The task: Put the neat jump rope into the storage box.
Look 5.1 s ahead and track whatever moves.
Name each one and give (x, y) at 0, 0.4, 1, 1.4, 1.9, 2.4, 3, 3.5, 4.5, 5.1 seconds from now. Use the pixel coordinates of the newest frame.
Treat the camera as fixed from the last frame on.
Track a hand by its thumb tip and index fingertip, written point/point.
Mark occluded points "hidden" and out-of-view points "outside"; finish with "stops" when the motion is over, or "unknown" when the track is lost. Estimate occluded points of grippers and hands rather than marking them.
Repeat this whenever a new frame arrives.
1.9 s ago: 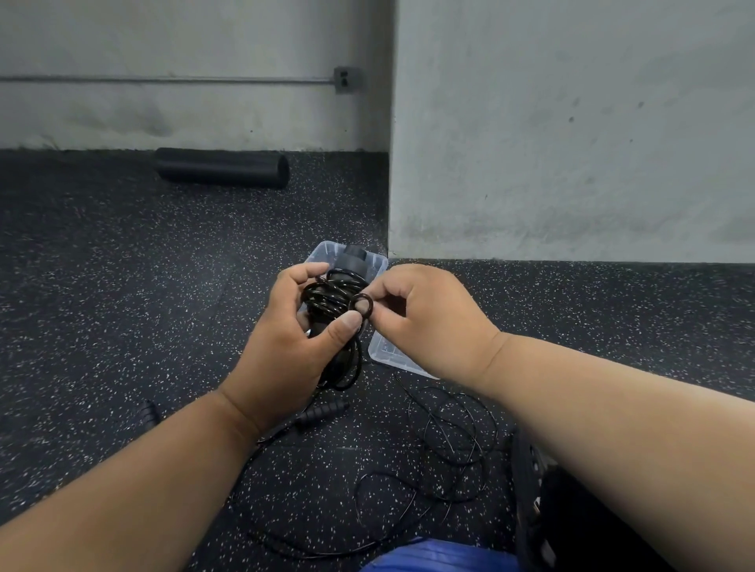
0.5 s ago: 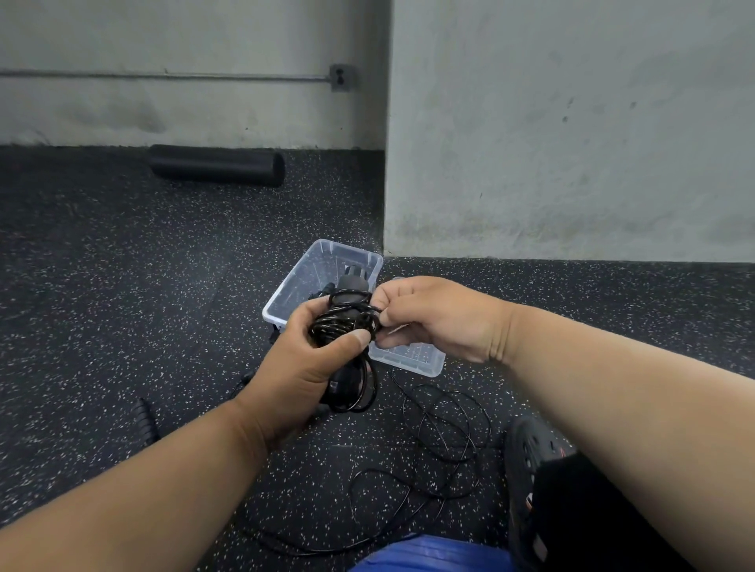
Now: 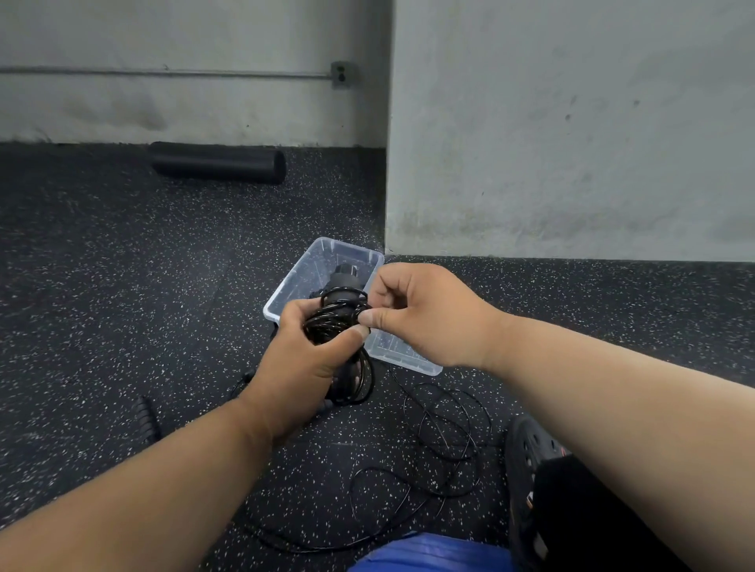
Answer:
coiled black jump rope: (341, 327) (344, 327) (340, 329) (344, 338) (349, 325) (347, 317) (342, 326) (340, 335) (331, 313) (337, 254)
left hand: (363, 325)/(336, 301) (371, 336)/(343, 304) (362, 326)/(345, 298) (351, 303)/(349, 309) (376, 340)/(362, 307) (359, 338)/(368, 315) (359, 340)/(364, 333) (360, 348)/(361, 336) (333, 357)/(306, 319) (294, 328)/(281, 307)
right hand: (364, 318)/(389, 315) (380, 323)/(387, 320) (373, 312)/(369, 312) (370, 323)/(363, 314) (381, 308)/(382, 304) (386, 289)/(386, 286) (373, 301)/(370, 293) (360, 308)/(360, 310) (317, 321)/(338, 323) (327, 270)/(342, 249)

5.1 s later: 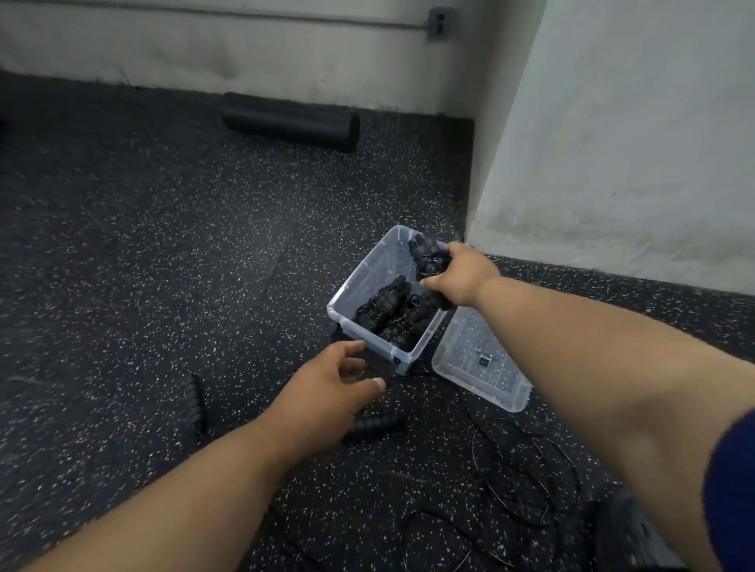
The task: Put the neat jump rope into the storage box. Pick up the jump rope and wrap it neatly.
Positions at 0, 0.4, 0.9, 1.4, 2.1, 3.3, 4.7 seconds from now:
coiled black jump rope: (431, 262) (406, 261) (410, 277) (424, 286) stops
black jump rope with foam handles: (377, 426) (377, 426) (377, 426) (377, 426) (366, 436) (421, 491) outside
left hand: (383, 375)/(365, 335) (369, 354)/(357, 321) (369, 340)/(357, 309) (363, 344)/(354, 313) (360, 367)/(350, 337) (439, 340)/(478, 394) outside
right hand: (417, 281)/(435, 254) (405, 279)/(420, 247) (416, 294)/(425, 273) (399, 290)/(404, 285) (399, 441)/(384, 420) (451, 473)/(418, 439) outside

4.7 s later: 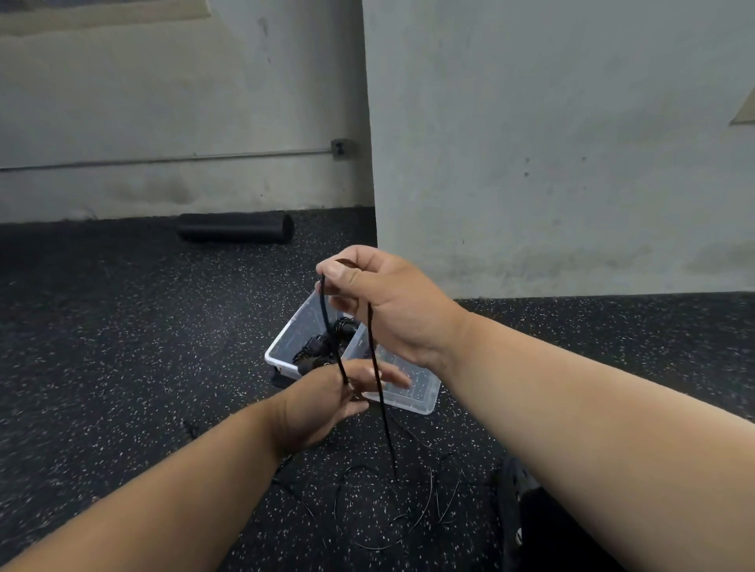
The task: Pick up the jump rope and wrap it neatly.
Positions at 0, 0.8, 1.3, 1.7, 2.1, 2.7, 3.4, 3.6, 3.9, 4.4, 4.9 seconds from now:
black jump rope with foam handles: (342, 366) (265, 350) (328, 383) (269, 366) (250, 355) (229, 330) (289, 302) (294, 344) (316, 349) (290, 383) (333, 399)
left hand: (379, 379)/(407, 392) (267, 298)/(268, 322) (334, 381)/(375, 410) (284, 335)/(282, 369) (230, 309)/(253, 325) (243, 321)/(243, 361) (271, 338)/(301, 337) (322, 363)/(360, 371) (343, 385)/(369, 388) (332, 387)/(358, 383) (356, 408)/(368, 436)
right hand: (325, 271)/(326, 276) (337, 436)/(348, 451) (332, 264)/(325, 277) (331, 287)/(326, 284) (292, 393)/(298, 426) (311, 229)/(294, 261) (324, 294)/(333, 322) (309, 263)/(315, 292) (305, 264)/(308, 289) (332, 318)/(316, 320) (397, 193)/(383, 192)

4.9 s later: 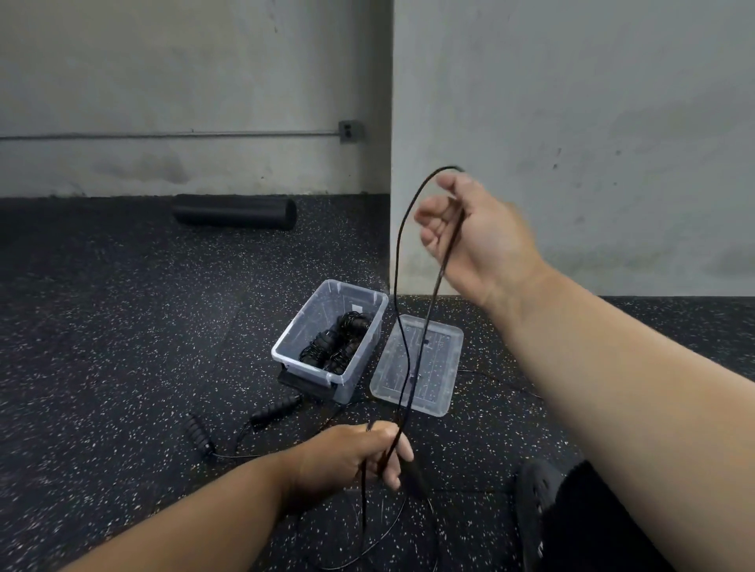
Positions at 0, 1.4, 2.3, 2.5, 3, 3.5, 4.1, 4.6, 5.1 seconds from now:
black jump rope with foam handles: (395, 436) (331, 412) (331, 413) (335, 423) (321, 401) (347, 423) (354, 418) (328, 432) (339, 463)
left hand: (395, 429)/(408, 460) (325, 363)/(362, 376) (328, 328)/(334, 375) (323, 317)/(333, 364) (309, 347)/(355, 357) (326, 353)/(346, 399) (329, 305)/(322, 352) (329, 304)/(316, 345) (305, 307)/(294, 347)
right hand: (455, 182)/(440, 181) (353, 289)/(341, 321) (360, 390)/(369, 352) (344, 413)/(358, 408) (353, 289)/(339, 320) (440, 214)/(412, 221) (361, 435)/(342, 403) (326, 428)/(321, 408) (326, 389)/(332, 400)

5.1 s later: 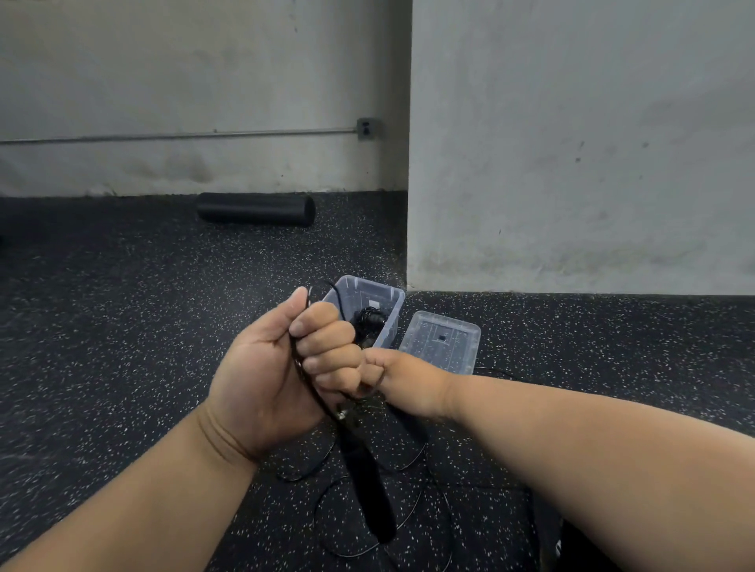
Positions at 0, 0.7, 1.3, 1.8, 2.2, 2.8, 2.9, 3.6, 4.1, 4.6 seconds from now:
black jump rope with foam handles: (356, 448) (356, 438) (419, 421) (399, 418) (400, 417) (413, 413) (413, 411) (363, 370) (364, 354) (378, 381)
left hand: (325, 298)/(315, 334) (324, 315)/(329, 343) (342, 356)/(340, 373) (390, 426)/(405, 413) (391, 430)/(410, 411) (429, 410)/(422, 407) (424, 408)/(427, 407) (379, 352)/(386, 354) (387, 375)/(395, 368) (367, 408)/(356, 324)
right hand: (344, 379)/(350, 390) (324, 399)/(331, 406) (367, 325)/(376, 359) (382, 307)/(384, 324) (391, 282)/(381, 301) (415, 264)/(394, 281) (417, 260)/(395, 279) (368, 320)/(368, 339) (347, 365)/(355, 362) (391, 410)/(399, 384)

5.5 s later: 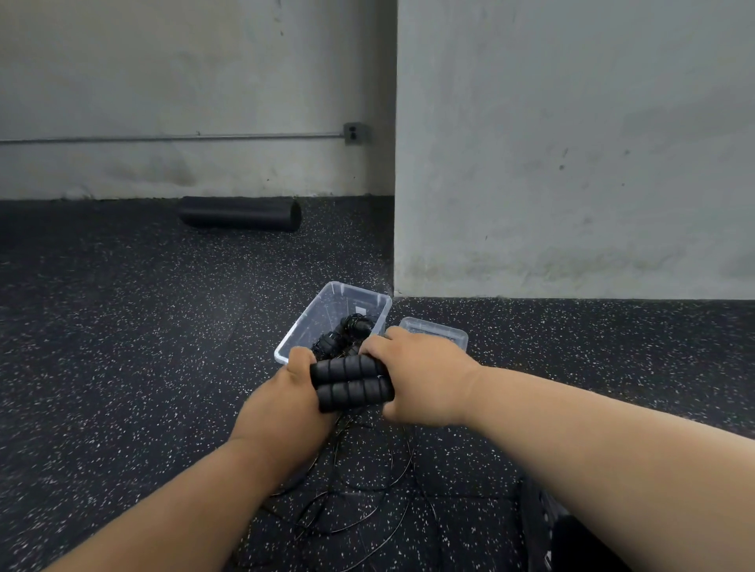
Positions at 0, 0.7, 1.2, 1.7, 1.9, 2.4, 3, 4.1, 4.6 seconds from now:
black jump rope with foam handles: (350, 383) (336, 325) (279, 322) (368, 387) (378, 400) (331, 338) (352, 354) (323, 347) (398, 423)
left hand: (328, 392)/(314, 372) (338, 362)/(322, 350) (302, 353)/(290, 345) (348, 407)/(338, 399) (347, 416)/(342, 406) (330, 384)/(322, 346) (341, 405)/(327, 313) (355, 393)/(319, 340) (403, 495)/(396, 408)
right hand: (384, 408)/(369, 363) (354, 381)/(359, 296) (355, 400)/(390, 401) (398, 353)/(415, 352) (391, 358)/(401, 359) (362, 375)/(366, 385) (331, 402)/(344, 396) (356, 385)/(387, 383) (375, 383)/(400, 358)

